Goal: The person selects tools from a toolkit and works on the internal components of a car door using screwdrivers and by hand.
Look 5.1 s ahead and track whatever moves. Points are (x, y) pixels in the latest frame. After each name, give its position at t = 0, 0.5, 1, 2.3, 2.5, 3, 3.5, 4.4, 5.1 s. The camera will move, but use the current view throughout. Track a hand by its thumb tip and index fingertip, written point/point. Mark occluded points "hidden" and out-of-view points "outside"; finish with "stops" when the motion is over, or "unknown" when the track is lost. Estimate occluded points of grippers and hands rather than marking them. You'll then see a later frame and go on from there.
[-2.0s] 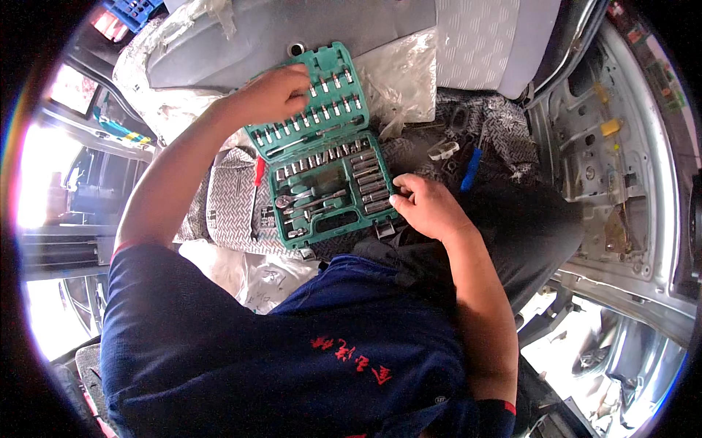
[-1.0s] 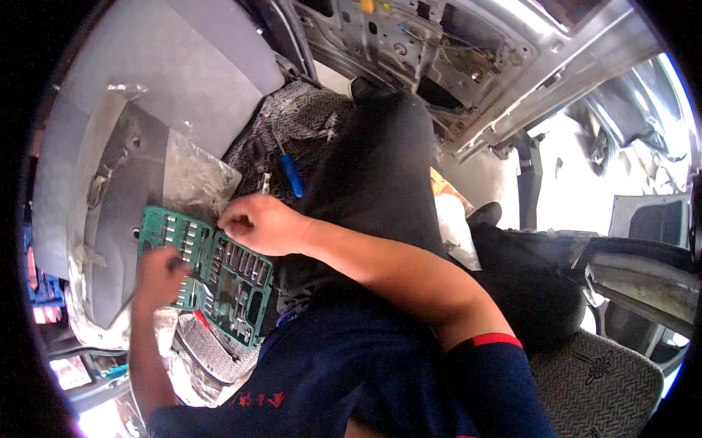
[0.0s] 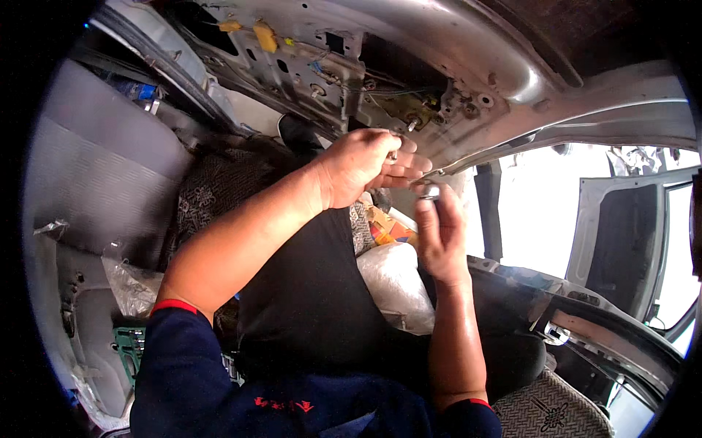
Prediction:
ratchet wrench with black and green handle: (392, 155) (401, 168) hidden (393, 115) (417, 125) (398, 114) (391, 108) (391, 132) (420, 137)
small chrome socket: (430, 193) (406, 175) (409, 158) (416, 135) hidden hidden hidden hidden hidden
left hand: (398, 137)/(415, 149) (407, 145)/(417, 157) (410, 134)/(418, 127) (387, 118)/(384, 102) (401, 124)/(397, 105) (380, 119)/(375, 101) (381, 118)/(376, 107) (381, 140)/(390, 130) (420, 143)/(414, 130)
right hand: (422, 200)/(421, 186) (402, 189)/(410, 168) (400, 168)/(408, 154) (432, 127)/(417, 120) (438, 126)/(426, 120) (433, 119)/(423, 118) (434, 120)/(421, 113) (428, 120)/(410, 122) (416, 122)/(422, 133)

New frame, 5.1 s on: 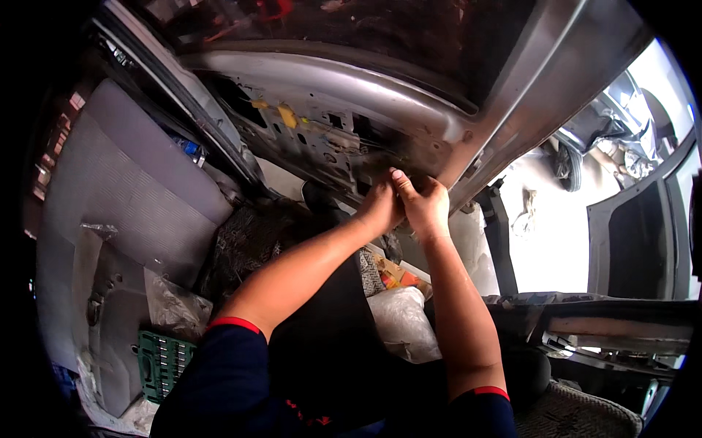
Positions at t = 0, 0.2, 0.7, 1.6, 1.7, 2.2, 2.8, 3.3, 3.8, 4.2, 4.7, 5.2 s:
ratchet wrench with black and green handle: (405, 188) (412, 188) (438, 219) (444, 207) (443, 214) (439, 214) (437, 205) (432, 211) (423, 207) (421, 206) (406, 205) (404, 206)
left hand: (408, 193)/(402, 183) (417, 195)/(407, 187) (429, 187)/(433, 194) (414, 171)/(422, 181) (415, 172)/(422, 181) (412, 170)/(421, 180) (409, 167)/(419, 179) (409, 170)/(410, 180) (398, 164)/(402, 170) (402, 165)/(398, 166) (400, 160)/(399, 164) (398, 159)/(395, 159)
right hand: (396, 174)/(407, 184) (415, 188)/(417, 195) (452, 228)/(446, 235) (455, 210)/(460, 210) (455, 220)/(457, 221) (451, 219)/(453, 220) (447, 215)/(454, 210) (442, 220)/(452, 221) (433, 218)/(443, 218) (434, 219)/(437, 215) (456, 204)/(452, 206) (454, 184)/(444, 188)

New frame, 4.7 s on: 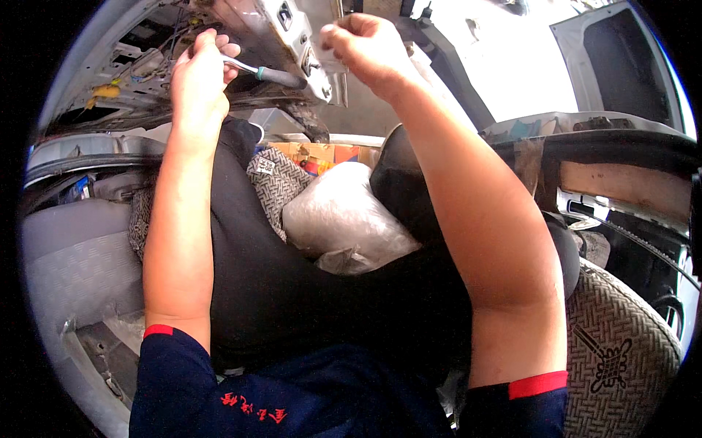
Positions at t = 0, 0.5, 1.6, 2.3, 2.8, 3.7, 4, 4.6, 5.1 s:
ratchet wrench with black and green handle: (260, 73) (260, 75) (258, 78) (255, 77) (267, 72) (266, 61) (283, 65) (304, 44) (288, 50)
left hand: (212, 32)/(223, 36) (209, 33)/(218, 35) (208, 36)/(217, 39) (207, 36)/(218, 39) (221, 35)/(229, 37) (227, 32)/(247, 33) (230, 26)/(251, 26) (243, 17)/(263, 16) (240, 19)/(260, 16)
right hand: (320, 31)/(324, 39) (299, 8)/(292, 22) (290, 12)/(291, 22) (301, 3)/(298, 26) (309, 10)/(295, 30) (277, 60)/(284, 59) (309, 72)/(307, 60) (329, 52)/(319, 36) (292, 51)/(291, 42)

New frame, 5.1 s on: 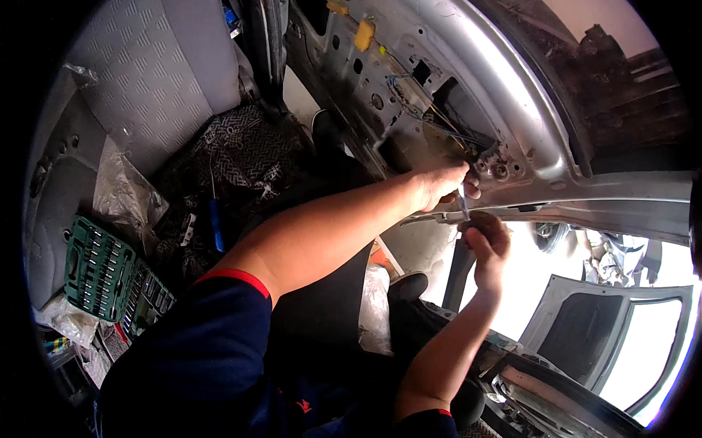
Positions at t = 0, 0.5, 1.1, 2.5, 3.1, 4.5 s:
ratchet wrench with black and green handle: (466, 218) (472, 214) (463, 212) (468, 214) (477, 215) (464, 242)
left hand: (468, 162)/(475, 177) (465, 158)/(471, 180) (467, 163)/(464, 175) (467, 162)/(470, 180) (466, 168)/(462, 178) (459, 191)/(454, 203)
right hand: (472, 229)/(473, 218) (475, 226)/(476, 215) (463, 221)/(467, 209) (460, 187)/(449, 181) (456, 179)/(457, 180) (465, 218)/(451, 205)

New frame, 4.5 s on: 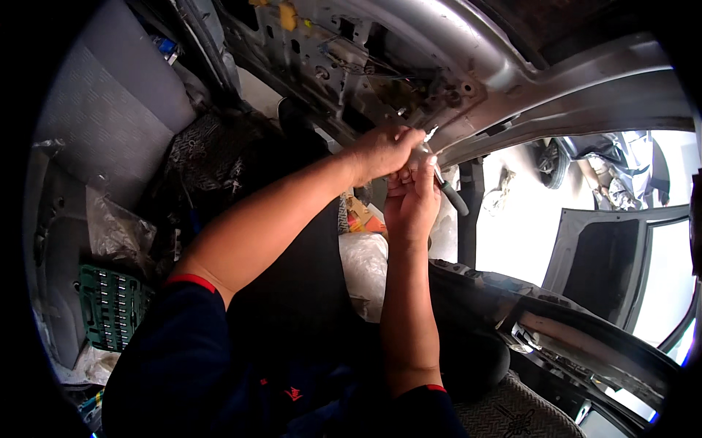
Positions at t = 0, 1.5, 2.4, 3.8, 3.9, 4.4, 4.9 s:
ratchet wrench with black and green handle: (443, 185) (400, 166) hidden (458, 161) (460, 159) (448, 156) (449, 145)
left hand: (422, 133)/(422, 148) (418, 112)/(409, 116) (426, 108)/(420, 112) (434, 114)/(444, 131) (430, 112)/(439, 130) (422, 106)/(426, 125) (418, 110)/(415, 124)
right hand: (434, 159)/(417, 149) (415, 168)/(411, 169) (438, 179)/(434, 180) (426, 126)/(418, 133) (418, 127)/(412, 141) (412, 117)/(412, 126) (412, 113)/(414, 125)

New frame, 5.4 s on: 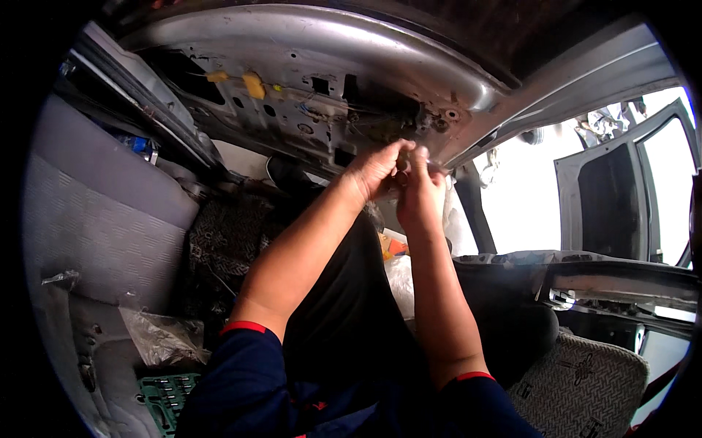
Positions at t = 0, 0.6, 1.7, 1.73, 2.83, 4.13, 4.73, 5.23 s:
ratchet wrench with black and green handle: (441, 170) (447, 165) (442, 153) (448, 156) (440, 157) (442, 161) (449, 180) (444, 171)
left hand: (411, 142)/(412, 154) (407, 141)/(413, 154) (411, 139)/(416, 152) (411, 139)/(417, 150) (405, 135)/(415, 147) (397, 136)/(411, 141) stops
right hand: (421, 150)/(414, 156) (413, 149)/(415, 156) (407, 152)/(418, 155) (408, 151)/(418, 153) (401, 147)/(411, 150) (404, 148)/(416, 152) (420, 153)/(408, 160) (417, 150)/(406, 157)

